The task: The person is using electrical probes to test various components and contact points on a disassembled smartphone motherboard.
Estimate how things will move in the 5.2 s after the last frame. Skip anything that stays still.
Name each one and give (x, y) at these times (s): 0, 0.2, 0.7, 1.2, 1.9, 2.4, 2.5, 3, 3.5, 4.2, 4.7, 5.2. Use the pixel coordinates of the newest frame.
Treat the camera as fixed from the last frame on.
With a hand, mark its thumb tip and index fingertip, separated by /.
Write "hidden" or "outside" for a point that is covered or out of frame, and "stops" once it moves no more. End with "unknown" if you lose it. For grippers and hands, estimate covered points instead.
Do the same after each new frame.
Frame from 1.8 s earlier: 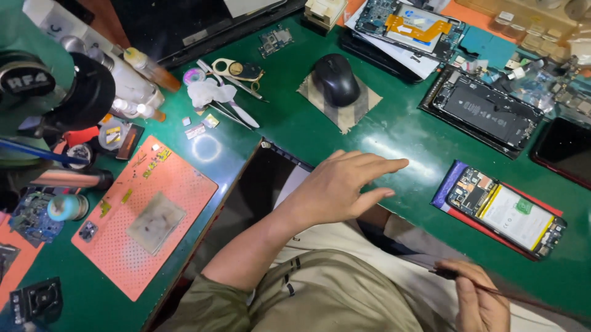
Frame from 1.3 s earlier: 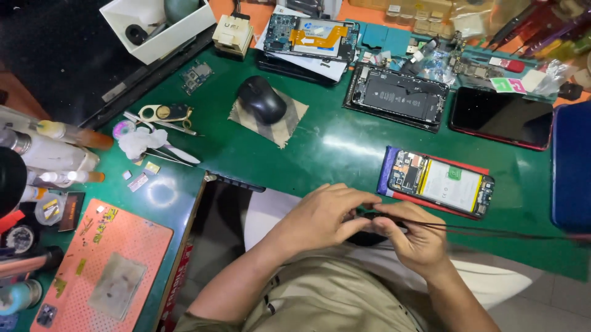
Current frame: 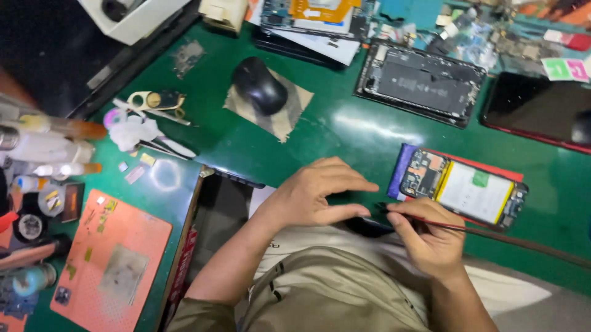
white cardboard box of tools: (131, 13) (131, 13) (157, 7) (260, 105) (330, 157) (333, 153) (335, 150) (322, 153) (321, 158) (322, 157) (325, 155) (328, 147)
red test lead with clip: (443, 225) (442, 224) (448, 223) (442, 228) (439, 225) (437, 227) (437, 228) (433, 232) (433, 231) (436, 231) (443, 230) (445, 232)
black test lead with clip: (392, 211) (387, 211) (387, 210) (391, 218) (401, 220) (402, 220) (402, 222) (401, 225) (401, 224) (406, 226) (409, 225) (413, 229)
left hand: (368, 210)/(372, 190) (242, 96)/(235, 77) (148, 21)/(139, 17) (249, 138)/(256, 137) (342, 179)/(341, 149) (346, 164)/(341, 132) (338, 157)/(335, 132) (286, 183)/(299, 177) (312, 176)/(313, 184) (345, 183)/(349, 173) (351, 179)/(351, 179) (321, 183)/(325, 168)
right hand: (392, 213)/(391, 208) (390, 214)/(388, 210) (391, 214)/(390, 208) (394, 214)/(388, 211) (386, 214)/(387, 193) (385, 215)/(386, 197) (387, 216)/(387, 199) (389, 219)/(389, 204) (388, 219)/(385, 206) stops

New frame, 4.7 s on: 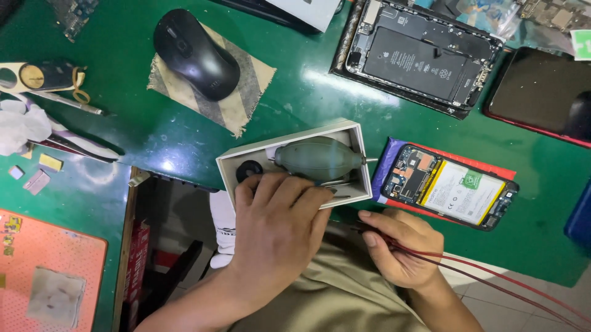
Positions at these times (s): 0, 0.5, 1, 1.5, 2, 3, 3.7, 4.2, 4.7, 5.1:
white cardboard box of tools: (295, 166) (299, 184) (249, 177) outside hidden hidden hidden hidden hidden hidden
red test lead with clip: (434, 255) (436, 256) (426, 255) (434, 261) (478, 249) (532, 270) (527, 262) (513, 250) (540, 259) (565, 284)
black test lead with clip: (395, 245) (400, 249) (389, 247) (395, 255) (435, 251) (492, 261) (493, 250) (476, 240) (493, 249) (525, 274)
flat metal tweezers: hidden hidden hidden hidden hidden (463, 183) (490, 209) (473, 198) (458, 187) (477, 211)
left hand: (329, 200)/(329, 198) (291, 241)/(296, 214) (261, 216)/(221, 136) outside (363, 208)/(337, 176) (489, 160)/(510, 153) (507, 214)/(544, 210) (506, 223)/(546, 226) (491, 270)/(506, 274) (492, 256)/(501, 263)
right hand: (369, 232)/(366, 216) (369, 235)/(366, 216) (369, 237)/(364, 219) (376, 244)/(370, 227) (412, 242)/(398, 224) (475, 240)/(485, 229) (467, 215)/(479, 210) (449, 206)/(465, 201) (486, 214)/(476, 190) (513, 227)/(508, 182)

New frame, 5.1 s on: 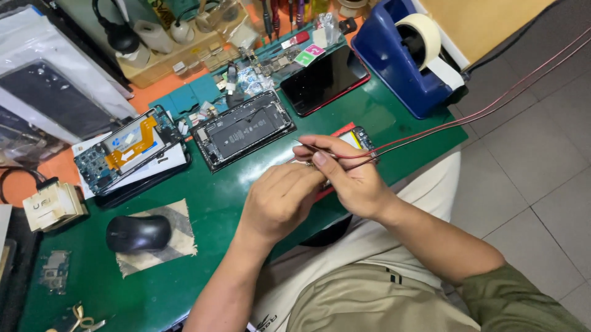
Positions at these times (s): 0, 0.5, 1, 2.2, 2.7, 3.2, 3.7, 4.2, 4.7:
red test lead with clip: (369, 153) (418, 181) (413, 163) (366, 159) (369, 162) (369, 163) (362, 168) stops
black test lead with clip: (346, 168) (278, 155) (315, 161) (310, 154) (314, 148) stops
flat metal tweezers: (324, 162) (356, 162) (405, 159) (364, 147) (364, 149) (351, 144) stops
left hand: (319, 177)/(326, 175) (267, 166)/(285, 157) (312, 192)/(291, 166) (303, 158)/(299, 153) stops
right hand: (315, 156)/(299, 142) (355, 171)/(358, 163) (376, 161)/(370, 152) (332, 151)/(331, 147) (332, 152)/(333, 149) (325, 152)/(327, 151) (323, 151)/(324, 151) stops

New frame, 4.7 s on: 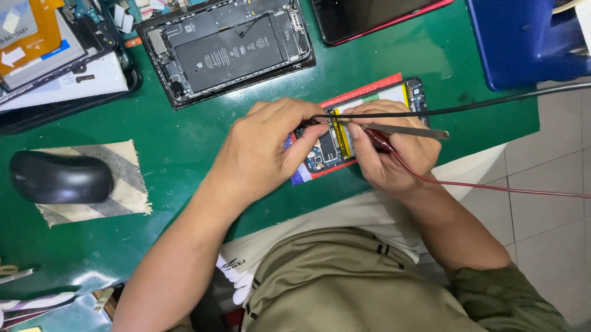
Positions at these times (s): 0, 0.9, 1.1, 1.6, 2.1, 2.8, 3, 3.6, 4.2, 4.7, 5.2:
black test lead with clip: (340, 115) (357, 102) (357, 104) (360, 111) (328, 117) (329, 128) (326, 128) (325, 125) (312, 125) (356, 112) (356, 124)
flat metal tweezers: (397, 130) (392, 130) (384, 130) (380, 134) (381, 127) (404, 131) (407, 131) (409, 128) (392, 122) (382, 123) (383, 128)
left hand: (323, 128)/(321, 119) (327, 145)/(326, 132) (328, 148)/(327, 138) (330, 157)/(329, 149) (323, 142)/(320, 131) (313, 135)/(310, 132) (313, 134)/(311, 128) (315, 133)/(311, 127) (319, 138)/(318, 125) (324, 150)/(320, 146) (326, 161)/(323, 157)
right hand: (351, 125)/(353, 119) (358, 143)/(358, 133) (360, 141)/(358, 131) (354, 145)/(356, 135) (352, 132)/(358, 137) (352, 128)/(354, 124) (352, 127)/(353, 123) (353, 125)/(356, 120) (354, 125)/(363, 136) (352, 135)/(355, 129) (354, 141)/(353, 133)

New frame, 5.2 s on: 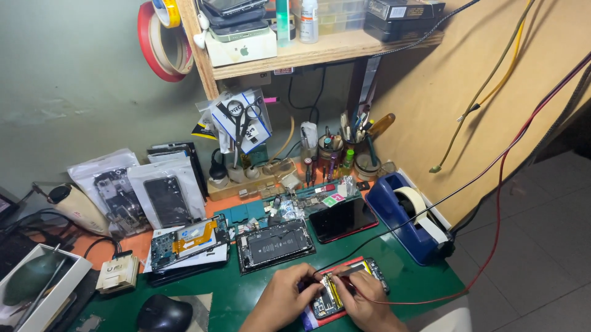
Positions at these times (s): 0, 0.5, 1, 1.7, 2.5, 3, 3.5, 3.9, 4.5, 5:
red test lead with clip: (369, 300) (369, 301) (374, 294) (383, 303) (382, 306) (381, 306) (379, 306) (372, 302) (371, 299) (368, 278)
flat metal tweezers: (349, 271) (348, 272) (351, 269) (361, 270) (358, 268) (358, 268) (356, 269) (352, 268) (349, 265) (343, 263)
left hand: (321, 287)/(319, 284) (321, 287)/(319, 285) (320, 283)/(317, 279) (319, 277)/(317, 272) (316, 275)/(315, 270) (315, 275)/(315, 271) (317, 277)/(318, 272) (321, 273)/(321, 267) (327, 279)/(326, 270) (328, 281)/(323, 275)
right hand: (336, 279)/(335, 275) (335, 280)/(335, 276) (338, 275)/(338, 270) (338, 273)/(342, 274) (335, 268)/(335, 267) (334, 269)/(334, 269) (333, 269)/(334, 270) (331, 267)/(333, 268) (333, 269)/(336, 271) (333, 274)/(330, 274)

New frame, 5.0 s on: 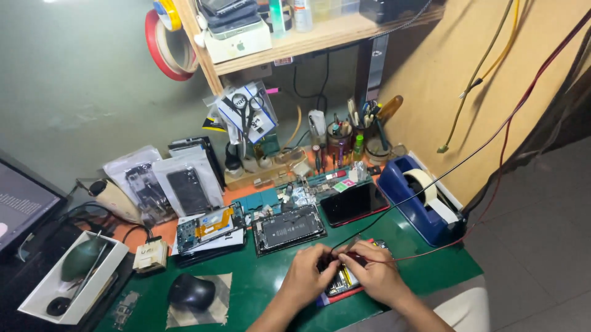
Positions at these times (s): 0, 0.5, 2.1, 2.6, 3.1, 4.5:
red test lead with clip: (379, 262) (377, 261) (378, 244) stops
flat metal tweezers: (351, 247) (348, 243) (342, 248) (341, 244) (341, 238) (342, 239)

